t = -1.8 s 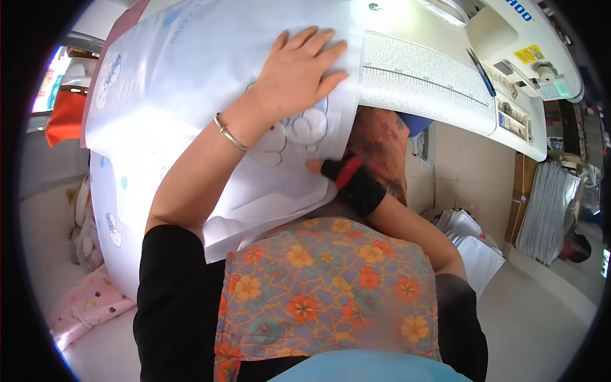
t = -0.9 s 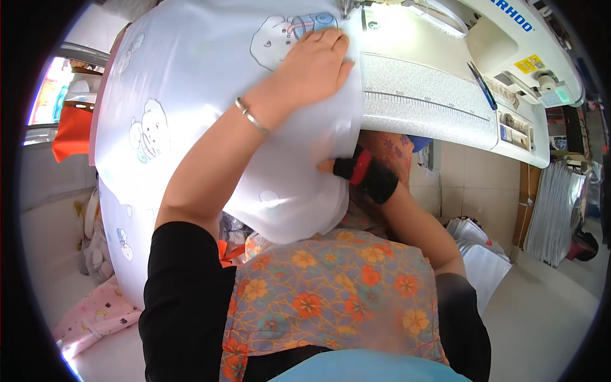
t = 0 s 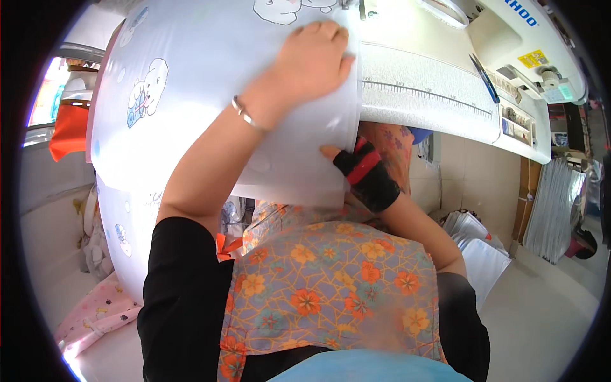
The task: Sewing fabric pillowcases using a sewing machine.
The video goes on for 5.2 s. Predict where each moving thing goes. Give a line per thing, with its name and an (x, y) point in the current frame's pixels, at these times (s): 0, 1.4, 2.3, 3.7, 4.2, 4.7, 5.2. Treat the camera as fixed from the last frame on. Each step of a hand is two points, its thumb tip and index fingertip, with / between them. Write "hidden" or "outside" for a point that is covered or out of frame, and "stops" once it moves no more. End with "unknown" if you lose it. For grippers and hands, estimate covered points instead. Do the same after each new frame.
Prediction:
pale blue puppy-print pillowcase: (220, 72) (235, 52) (210, 21) (212, 121) (223, 100) (221, 93) (223, 74)
left hand: (347, 58)/(344, 37) (175, 118)/(188, 82) (164, 55)/(180, 37) (340, 40)/(339, 14) (347, 62)/(343, 33) (349, 61)/(343, 36) (350, 69)/(347, 39)
right hand: (323, 153)/(321, 139) (345, 110)/(340, 87) (332, 59)/(337, 27) (324, 146)/(330, 125) (320, 171)/(320, 154) (322, 164)/(319, 150) (323, 137)/(323, 119)

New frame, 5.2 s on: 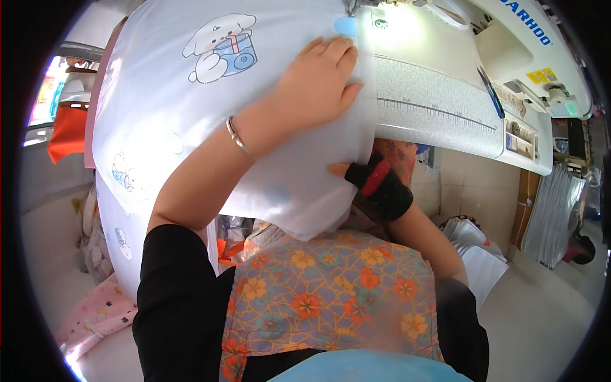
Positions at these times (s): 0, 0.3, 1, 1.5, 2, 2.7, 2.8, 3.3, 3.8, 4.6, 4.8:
pale blue puppy-print pillowcase: (224, 86) (228, 80) (221, 87) (228, 90) (234, 79) (235, 74) (235, 71) (226, 47) (212, 36) (220, 145) (223, 128)
left hand: (355, 82)/(353, 50) (348, 78)/(348, 48) (336, 54)/(329, 23) (342, 87)/(346, 56) (323, 133)/(344, 100) (204, 135)/(219, 102) (173, 138)/(188, 104) (160, 88)/(179, 61) (167, 62)/(183, 41) (331, 95)/(321, 80) (344, 49)/(345, 25)
right hand: (327, 153)/(326, 133) (331, 150)/(332, 128) (333, 159)/(338, 131) (331, 160)/(335, 141) (340, 139)/(338, 152) (363, 145)/(346, 133) (362, 141)/(345, 127) (344, 90)/(341, 68) (335, 64)/(338, 32) (301, 165)/(293, 149) (315, 185)/(313, 166)

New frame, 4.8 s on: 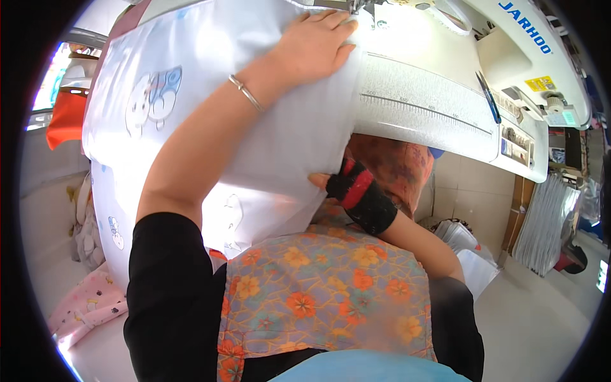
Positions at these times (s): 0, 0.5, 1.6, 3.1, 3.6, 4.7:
pale blue puppy-print pillowcase: (220, 119) (218, 117) (214, 95) (215, 73) (219, 59) (155, 30)
left hand: (343, 46)/(346, 23) (351, 40)/(349, 18) (348, 70)/(348, 41) (355, 87)/(351, 46) (342, 73)/(352, 47) (313, 19)/outside
right hand: (308, 180)/(307, 160) (319, 172)/(314, 157) (312, 164)/(307, 158) (344, 146)/(340, 141) (345, 115)/(336, 101) (346, 56)/(344, 40)

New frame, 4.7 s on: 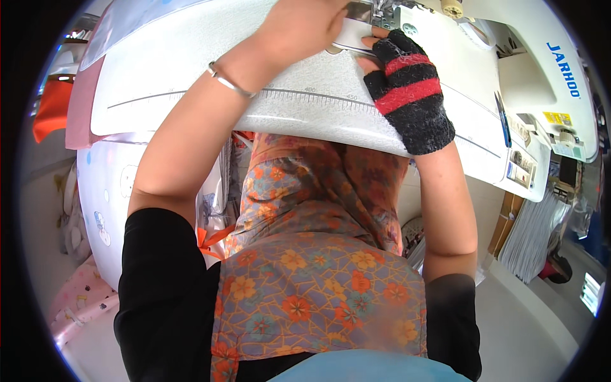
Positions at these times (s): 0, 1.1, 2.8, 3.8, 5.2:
pale blue puppy-print pillowcase: (119, 201) (136, 235) (132, 198) (164, 113) (180, 124)
left hand: (334, 12)/outside (178, 178)/(160, 166) outside/(217, 4) outside (317, 4)/outside
right hand: (366, 60)/(366, 41) (397, 49)/(389, 39) (242, 187)/(234, 157) (274, 175)/(277, 142) (306, 126)/(299, 110)

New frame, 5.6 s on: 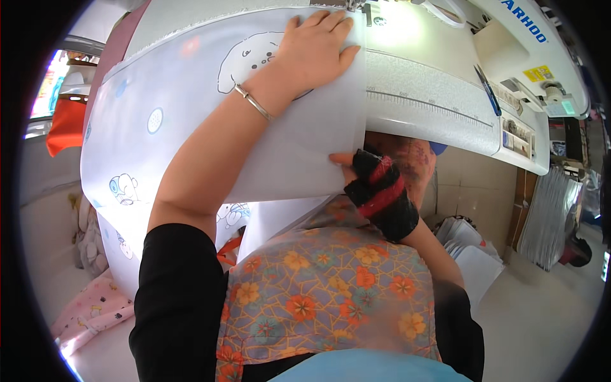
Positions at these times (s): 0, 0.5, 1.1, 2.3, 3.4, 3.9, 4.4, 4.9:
pale blue puppy-print pillowcase: (224, 134) (225, 136) (225, 148) (219, 128) (221, 110) (229, 96) (232, 99) (222, 106)
left hand: (354, 46)/(349, 19) (348, 41)/(342, 17) (340, 77)/(339, 45) (345, 56)/(343, 31) (319, 54)/(322, 27) (303, 42)/(299, 17) (333, 77)/(344, 48) (343, 70)/(341, 41)
right hand: (348, 170)/(337, 159) (351, 145)/(354, 119) (332, 164)/(323, 145) (316, 166)/(314, 156) (327, 115)/(312, 105) (325, 119)/(308, 108) (341, 130)/(330, 119) (318, 157)/(314, 152)

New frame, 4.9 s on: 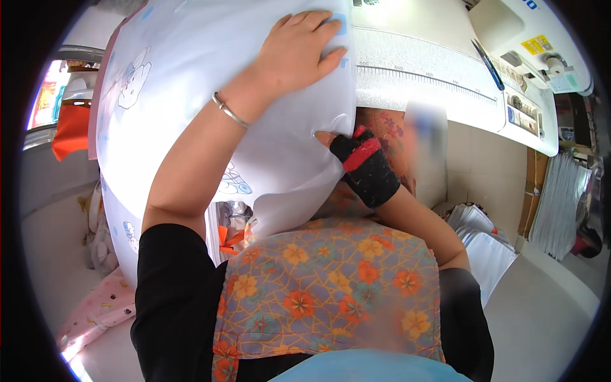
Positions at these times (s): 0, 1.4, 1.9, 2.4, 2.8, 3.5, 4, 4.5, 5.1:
pale blue puppy-print pillowcase: (220, 91) (236, 66) (223, 89) (225, 76) (219, 71) (235, 67) (235, 59) (237, 42) (229, 28)
left hand: (338, 49)/(334, 21) (245, 105)/(247, 84) (121, 159)/(130, 143) (97, 144)/(86, 147) (332, 62)/(336, 34) (261, 111)/(286, 81) (185, 124)/(188, 93) (145, 104)/(160, 76) (155, 80)/(166, 59)
right hand: (318, 136)/(315, 132) (318, 108)/(323, 104) (379, 100)/(375, 89) (334, 113)/(344, 93) (318, 123)/(328, 106) (370, 112)/(363, 84) (359, 114)/(339, 94) (339, 83)/(333, 52) (333, 48)/(338, 15)

